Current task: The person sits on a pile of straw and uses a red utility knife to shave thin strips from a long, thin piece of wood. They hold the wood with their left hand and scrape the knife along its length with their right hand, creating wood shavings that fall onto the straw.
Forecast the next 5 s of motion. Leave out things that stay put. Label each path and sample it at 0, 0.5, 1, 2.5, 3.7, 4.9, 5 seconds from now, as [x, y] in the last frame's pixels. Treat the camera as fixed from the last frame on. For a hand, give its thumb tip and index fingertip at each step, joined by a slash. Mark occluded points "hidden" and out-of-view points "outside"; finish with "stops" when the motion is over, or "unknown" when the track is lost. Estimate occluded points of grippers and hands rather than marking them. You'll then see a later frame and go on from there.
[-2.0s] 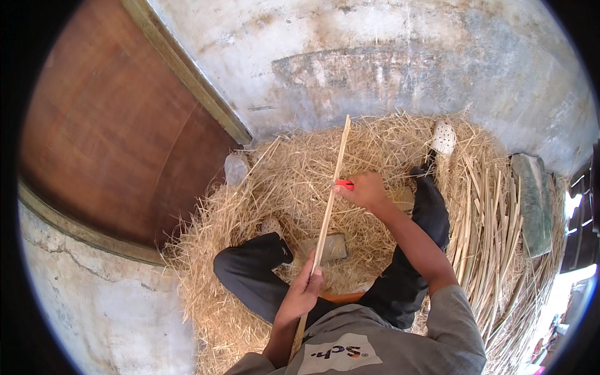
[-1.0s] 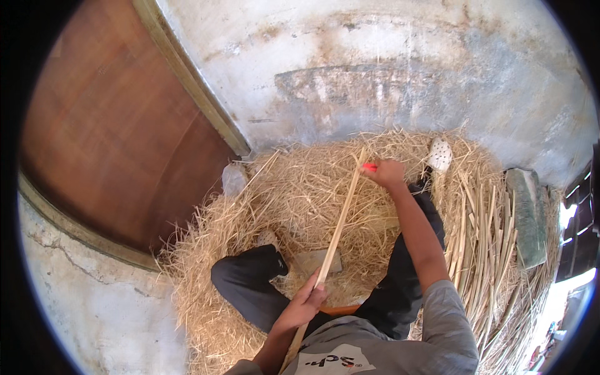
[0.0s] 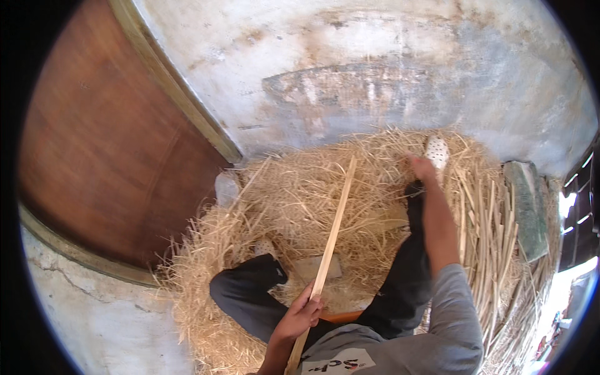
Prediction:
long thin wooden strip: [329, 250] [329, 245] [340, 249] [316, 249] [323, 240] [327, 245] [328, 245]
red utility knife: [367, 176] [359, 180] [379, 154] [339, 201] hidden [352, 178] [356, 173]
left hand: [321, 300]/[320, 281] [320, 296]/[318, 274] [332, 308]/[327, 285] [316, 297]/[307, 272] [316, 301]/[308, 274] [321, 305]/[313, 276] [322, 307]/[314, 278]
right hand: [399, 158]/[410, 166] [352, 184]/[361, 178] [379, 154]/[388, 156] [325, 209]/[342, 201] [371, 152]/[381, 167] [337, 182]/[353, 181] [342, 176]/[359, 175]

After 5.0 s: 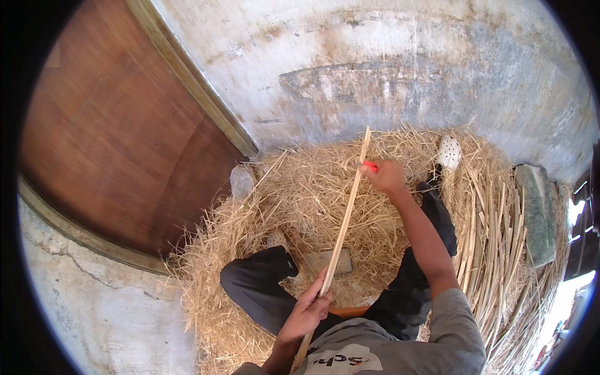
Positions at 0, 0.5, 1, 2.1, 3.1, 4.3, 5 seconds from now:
long thin wooden strip: [342, 236] [327, 236] [326, 233] [336, 238] [333, 239] [334, 241] [323, 234]
red utility knife: [372, 167] [362, 186] [350, 206] [371, 171] [360, 198] [365, 189] [363, 203]
left hand: [331, 296]/[326, 268] [315, 293]/[317, 271] [317, 276]/[324, 265] [320, 293]/[332, 284] [319, 296]/[328, 290] [321, 297]/[329, 291] [312, 281]/[324, 278]
right hand: [359, 169]/[375, 169] [393, 146]/[400, 162] [337, 218]/[356, 206] [363, 168]/[378, 169] [349, 201]/[364, 194] [354, 194]/[363, 186] [351, 208]/[358, 201]

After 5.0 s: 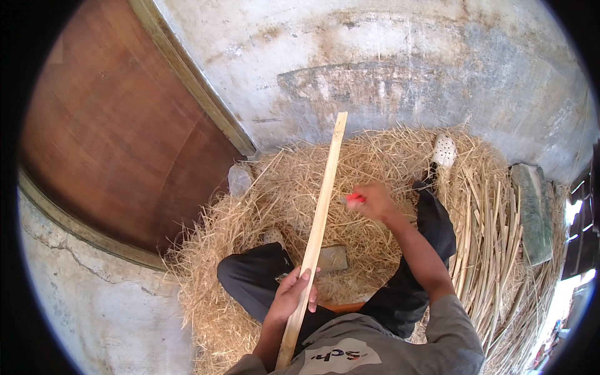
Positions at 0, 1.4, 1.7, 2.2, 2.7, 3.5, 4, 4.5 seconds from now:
long thin wooden strip: [318, 228] [344, 238] [340, 240] [320, 231] [345, 240] [348, 242] [354, 248] [334, 246]
red utility knife: [357, 199] [379, 165] [388, 153] [352, 198] [382, 157] [399, 157] [408, 157] [392, 163]
left hand: [307, 274]/[319, 272] [322, 292]/[331, 300] [322, 298]/[328, 306] [307, 280]/[314, 288] [320, 302]/[325, 310] [326, 301]/[329, 309] [332, 304]/[334, 311] [319, 295]/[324, 300]
right hand: [346, 204]/[353, 197] [368, 163]/[381, 167] [384, 152]/[396, 163] [345, 196]/[356, 196] [375, 159]/[381, 169] [387, 148]/[387, 156] [395, 147]/[395, 152] [381, 162]/[389, 166]

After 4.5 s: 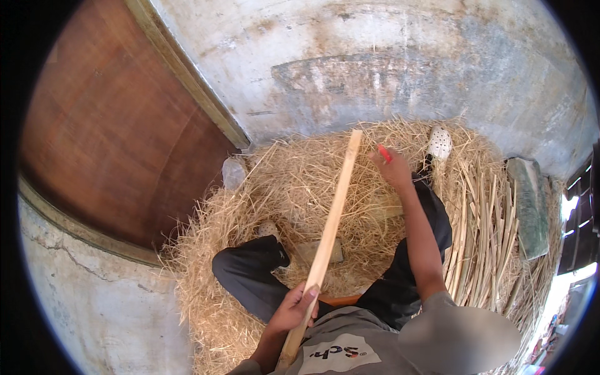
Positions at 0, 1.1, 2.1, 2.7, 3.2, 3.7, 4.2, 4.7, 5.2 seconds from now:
long thin wooden strip: [328, 238] [311, 229] [317, 232] [329, 225] [315, 223] [332, 227] [327, 228] [340, 238] [309, 225]
red utility knife: [386, 155] [331, 206] [351, 175] [348, 182] [344, 189] [367, 159] [355, 180] [345, 196] [334, 212]
left hand: [315, 288]/[320, 293] [308, 274]/[303, 275] [311, 285]/[307, 287] [315, 288]/[315, 288] [310, 273]/[313, 273] [319, 279]/[317, 280] [318, 282]/[313, 283] [308, 303]/[309, 302] [303, 274]/[309, 275]
right hand: [375, 154]/[383, 157] [319, 216]/[340, 206] [340, 179]/[355, 175] [401, 125]/[406, 144] [330, 196]/[348, 191] [352, 156]/[363, 168] [341, 182]/[359, 177] [410, 133]/[414, 149] [323, 224]/[341, 211]

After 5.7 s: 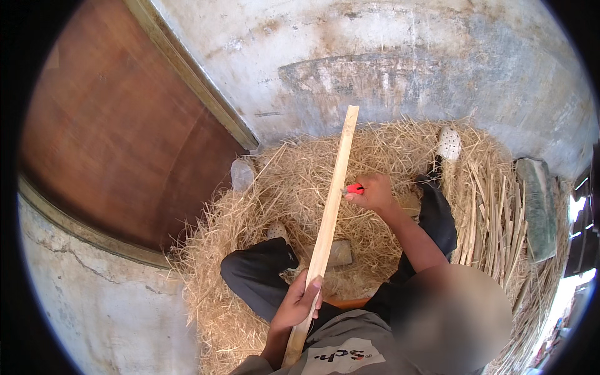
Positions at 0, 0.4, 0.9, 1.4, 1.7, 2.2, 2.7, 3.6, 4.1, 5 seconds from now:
long thin wooden strip: [328, 225] [339, 233] [332, 229] [327, 230] [334, 229] [343, 237] [345, 232] [356, 239] [319, 225] [339, 233]
red utility knife: [356, 189] [375, 166] [357, 196] [350, 199] [364, 178] [384, 156] hidden hidden [351, 196] [378, 159]
left hand: [320, 279]/[324, 280] [325, 291]/[329, 292] [322, 282]/[326, 286] [322, 284]/[324, 284] [326, 286]/[327, 284] [329, 298]/[331, 296] [318, 306]/[322, 303] [325, 310]/[332, 310] [313, 274]/[316, 274] [325, 292]/[328, 290]
right hand: [341, 200]/[360, 193] [360, 167]/[369, 170] [343, 202]/[357, 197] [338, 207]/[355, 200] [351, 184]/[367, 179] [370, 155]/[384, 158] [429, 126]/[427, 146] [398, 139]/[405, 150] [338, 205]/[356, 198] [361, 160]/[370, 164]

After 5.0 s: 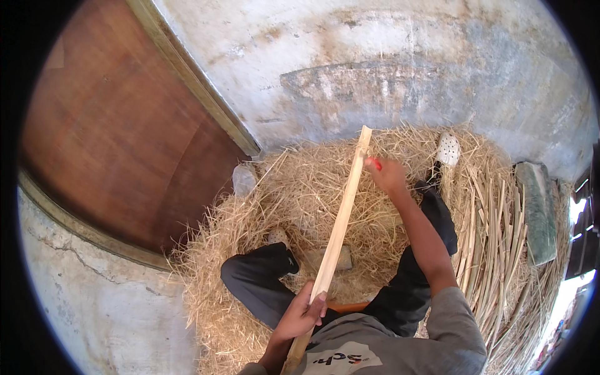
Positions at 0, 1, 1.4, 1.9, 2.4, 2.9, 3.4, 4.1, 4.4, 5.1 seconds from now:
long thin wooden strip: [337, 236] [334, 239] [330, 242] [325, 232] [327, 240] [322, 243] [320, 243] [324, 246] [335, 247] [329, 237]
red utility knife: [377, 164] [365, 180] [361, 186] [345, 207] [348, 199] [342, 203] [336, 218] [344, 211] [369, 175] [372, 175]
left hand: [323, 294]/[326, 293] [322, 293]/[328, 289] [321, 272]/[331, 264] [319, 259]/[324, 246] [323, 271]/[322, 253] [320, 275]/[319, 255] [322, 275]/[316, 252] [326, 284]/[320, 258] [331, 293]/[324, 267] [327, 284]/[320, 255]
right hand: [360, 166]/[370, 169] [374, 158]/[378, 176] [344, 186]/[346, 192] [333, 217]/[355, 209] [332, 208]/[350, 202] [334, 201]/[350, 205] [328, 215]/[348, 216] [335, 210]/[354, 208] [354, 176]/[369, 182] [361, 171]/[374, 178]

